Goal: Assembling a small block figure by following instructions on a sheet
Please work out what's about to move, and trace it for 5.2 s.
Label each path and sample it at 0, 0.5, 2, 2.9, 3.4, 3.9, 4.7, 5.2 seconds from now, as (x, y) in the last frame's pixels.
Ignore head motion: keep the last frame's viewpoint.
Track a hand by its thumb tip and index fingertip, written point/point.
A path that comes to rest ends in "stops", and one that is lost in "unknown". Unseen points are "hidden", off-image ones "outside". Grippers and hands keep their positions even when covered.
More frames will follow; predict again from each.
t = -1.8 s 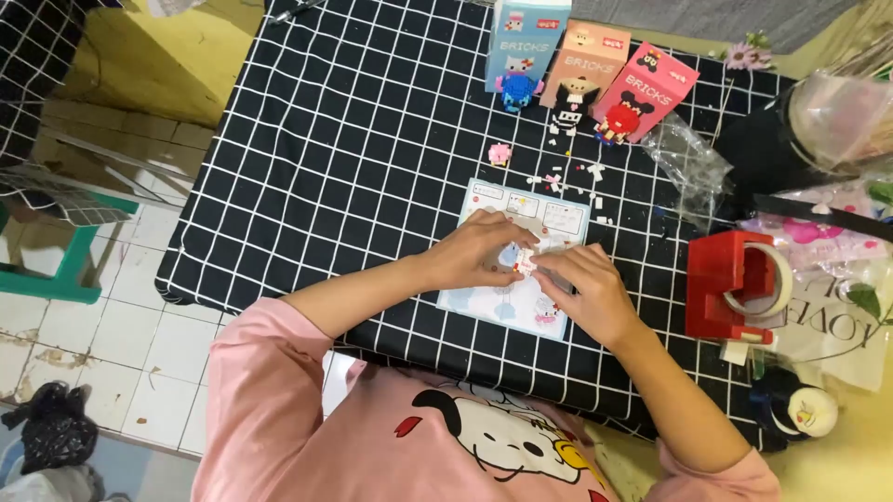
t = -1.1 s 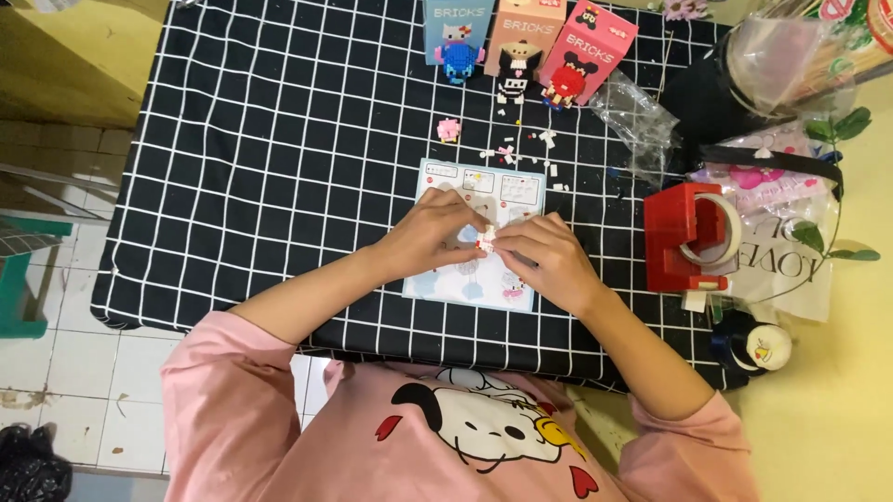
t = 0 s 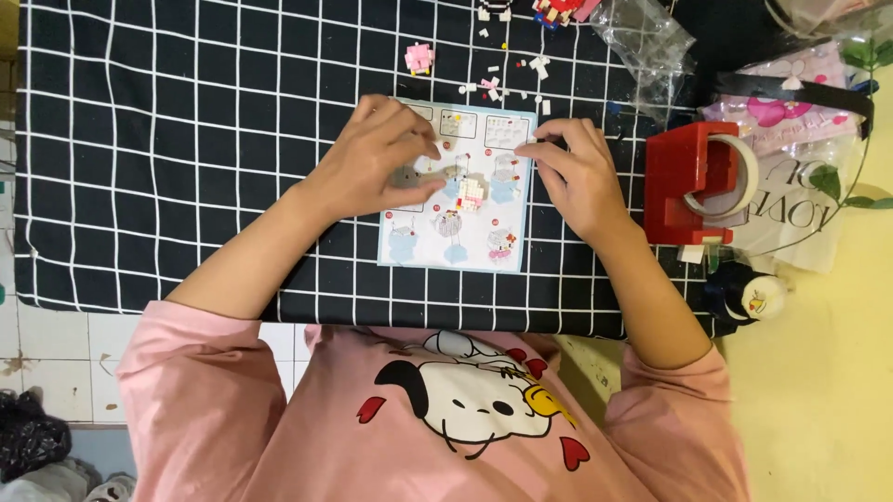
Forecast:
left hand: (445, 185)/(429, 158) (473, 217)/(469, 177) (463, 211)/(463, 175) (464, 211)/(454, 179) (466, 208)/(451, 180) (466, 206)/(453, 181) (468, 206)/(458, 175) (468, 203)/(459, 176)
right hand: (535, 156)/(519, 152) (539, 143)/(530, 137) (474, 197)/(476, 187) (534, 152)/(545, 138) (528, 153)/(541, 144) (530, 154)/(539, 147) (549, 172)/(515, 162) (543, 172)/(514, 162)

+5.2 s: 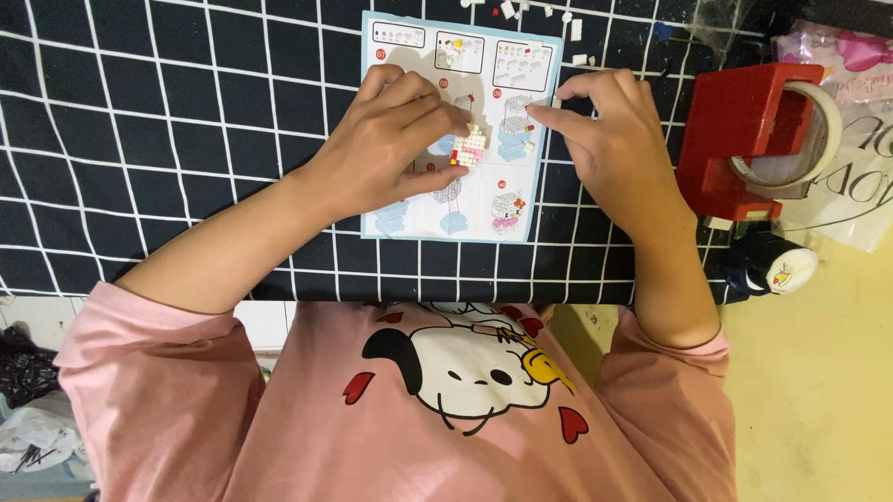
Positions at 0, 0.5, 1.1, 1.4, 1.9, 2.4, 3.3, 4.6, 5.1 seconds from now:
small white brick: (557, 102) (555, 104) (531, 124) (517, 135) (555, 104) (558, 99) (553, 100) hidden hidden
right hand: (566, 119)/(531, 107) (563, 122)/(530, 108) (530, 125)/(522, 114) (517, 142)/(514, 127) (554, 111)/(556, 95) (564, 114)/(537, 107) (559, 116)/(532, 102) (486, 159)/(490, 142) (485, 154)/(488, 135)

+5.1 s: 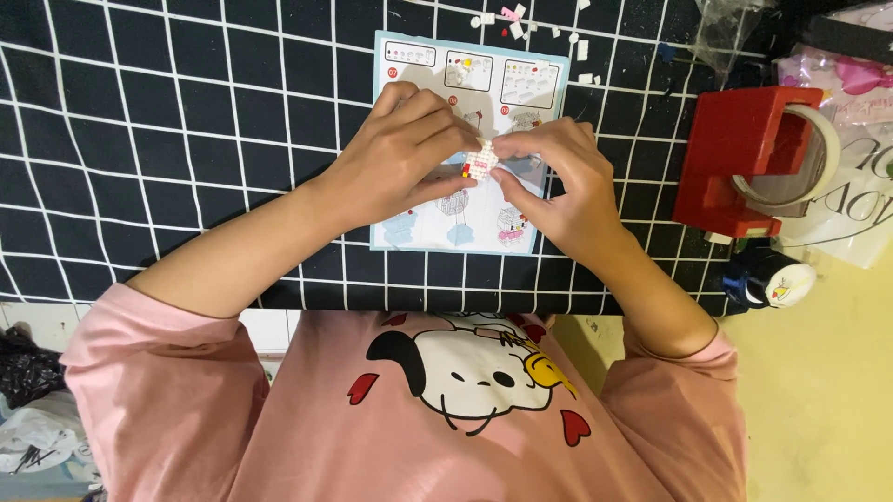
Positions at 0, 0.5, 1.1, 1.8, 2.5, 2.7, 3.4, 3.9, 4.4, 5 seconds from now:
white and pink block figure: (480, 163) (478, 165) (475, 161) (475, 160) (476, 160) (475, 158) (483, 165) (494, 179) (482, 180) (483, 176)
left hand: (478, 177)/(469, 147) (477, 176)/(469, 150) (475, 175)/(471, 144) (473, 177)/(468, 144) (471, 175)/(466, 145) (472, 176)/(468, 144) (473, 160)/(481, 157) (468, 196)/(486, 195) (466, 190)/(480, 179) (479, 184)/(491, 165)
right hand: (493, 169)/(497, 151) (491, 172)/(494, 134) (489, 172)/(488, 123) (491, 168)/(482, 121) (491, 164)/(478, 114) (489, 166)/(476, 118) (495, 183)/(504, 118) (496, 204)/(503, 157) (497, 203)/(511, 178) (486, 203)/(509, 146)

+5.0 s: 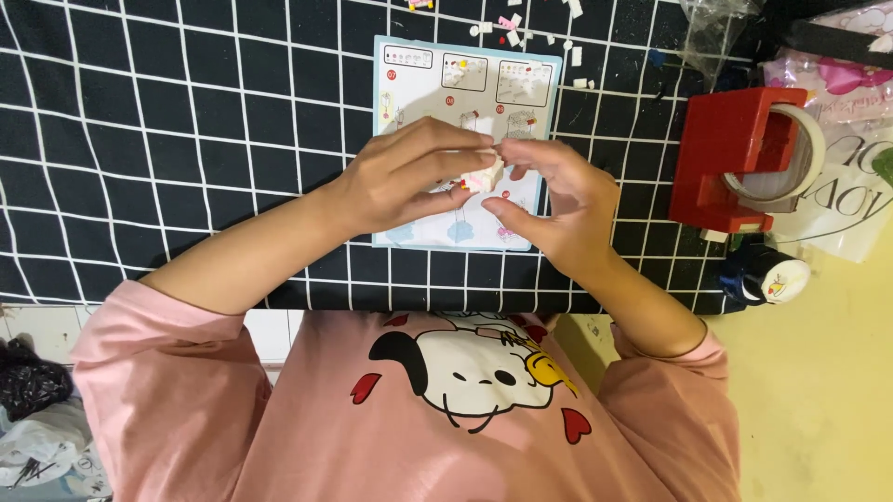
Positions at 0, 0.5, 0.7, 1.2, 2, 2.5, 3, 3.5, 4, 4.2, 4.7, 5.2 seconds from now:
white and pink block figure: (481, 174) (485, 183) (483, 184) (469, 177) (474, 153) stops
left hand: (477, 183)/(489, 164) (472, 191)/(490, 177) (473, 192)/(490, 174) (461, 195)/(485, 157) (473, 179)/(474, 164) (462, 162)/(478, 166) (464, 161)/(477, 166) (460, 159)/(475, 165) (459, 158)/(473, 166) (460, 158)/(467, 164) (470, 166)/(466, 162) (471, 171)/(472, 152)
right hand: (485, 202)/(505, 146) (494, 197)/(502, 159) (496, 192)/(499, 158) (556, 126)/(560, 101) (554, 143)/(532, 117) (556, 142)/(532, 118) (555, 129)/(548, 119) (549, 143)/(533, 120) (548, 146)/(523, 120) stops

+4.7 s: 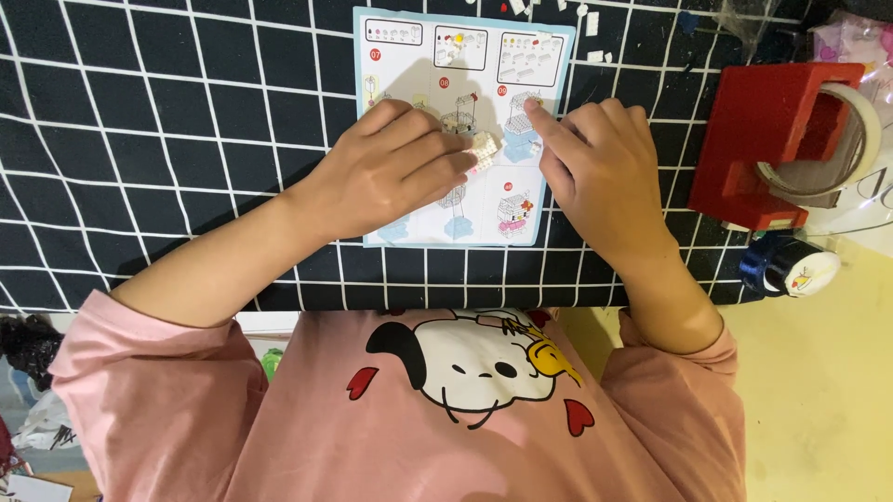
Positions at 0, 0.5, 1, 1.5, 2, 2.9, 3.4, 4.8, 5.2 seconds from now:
white and pink block figure: (481, 149) (480, 150) (478, 151) (477, 154) (471, 162) (469, 170) (324, 14) (472, 171) (471, 172)
left hand: (468, 164)/(463, 159) (469, 168)/(470, 148) (471, 172)/(470, 145) (471, 171)/(472, 144) (469, 172)/(481, 138) (478, 198)/(489, 143) (337, 6)/outside (470, 187)/(474, 151) (471, 186)/(470, 151)
right hand: (556, 130)/(528, 104) (557, 130)/(527, 106) (557, 131)/(527, 105) (553, 132)/(527, 105) (476, 185)/(494, 156) (504, 167)/(504, 153) (727, 44)/(716, 33) (504, 157)/(494, 140) (503, 157)/(490, 140)

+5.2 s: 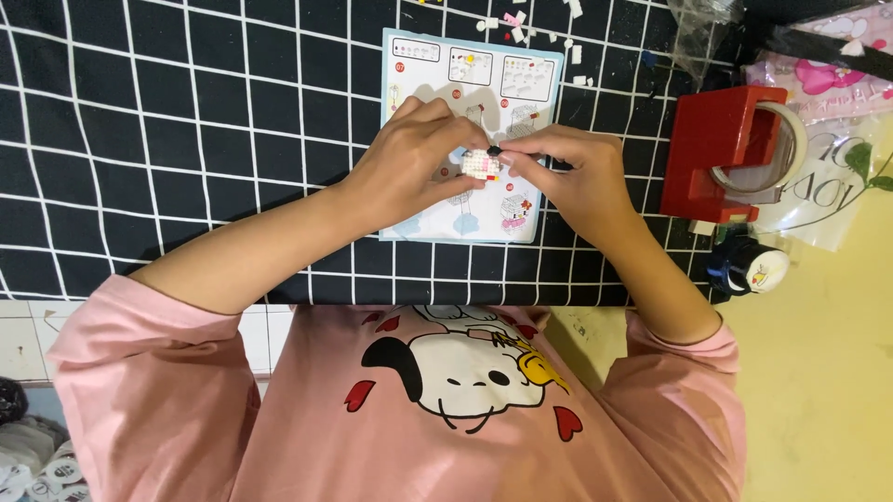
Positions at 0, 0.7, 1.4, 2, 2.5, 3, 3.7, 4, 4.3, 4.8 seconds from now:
black brick separator tool: (495, 151) (492, 153) (492, 153) (490, 152) (492, 152) (492, 152) (490, 152) (491, 153) (495, 141) (508, 176)
left hand: (480, 180)/(482, 145) (479, 179)/(484, 143) (475, 179)/(491, 141) (475, 178)/(505, 124) (472, 176)/(502, 119) (473, 176)/(501, 119) (473, 179)/(499, 118) (472, 180)/(501, 122) (472, 181)/(496, 116) (458, 217)/(502, 156)
right hand: (508, 155)/(499, 139) (509, 158)/(496, 155) (508, 160)/(499, 157) (501, 156)/(503, 161) (514, 166)/(506, 161) (515, 169)/(496, 155) (521, 173)/(497, 156) (519, 177)/(498, 158) (517, 161)/(496, 145) (521, 184)/(515, 173)

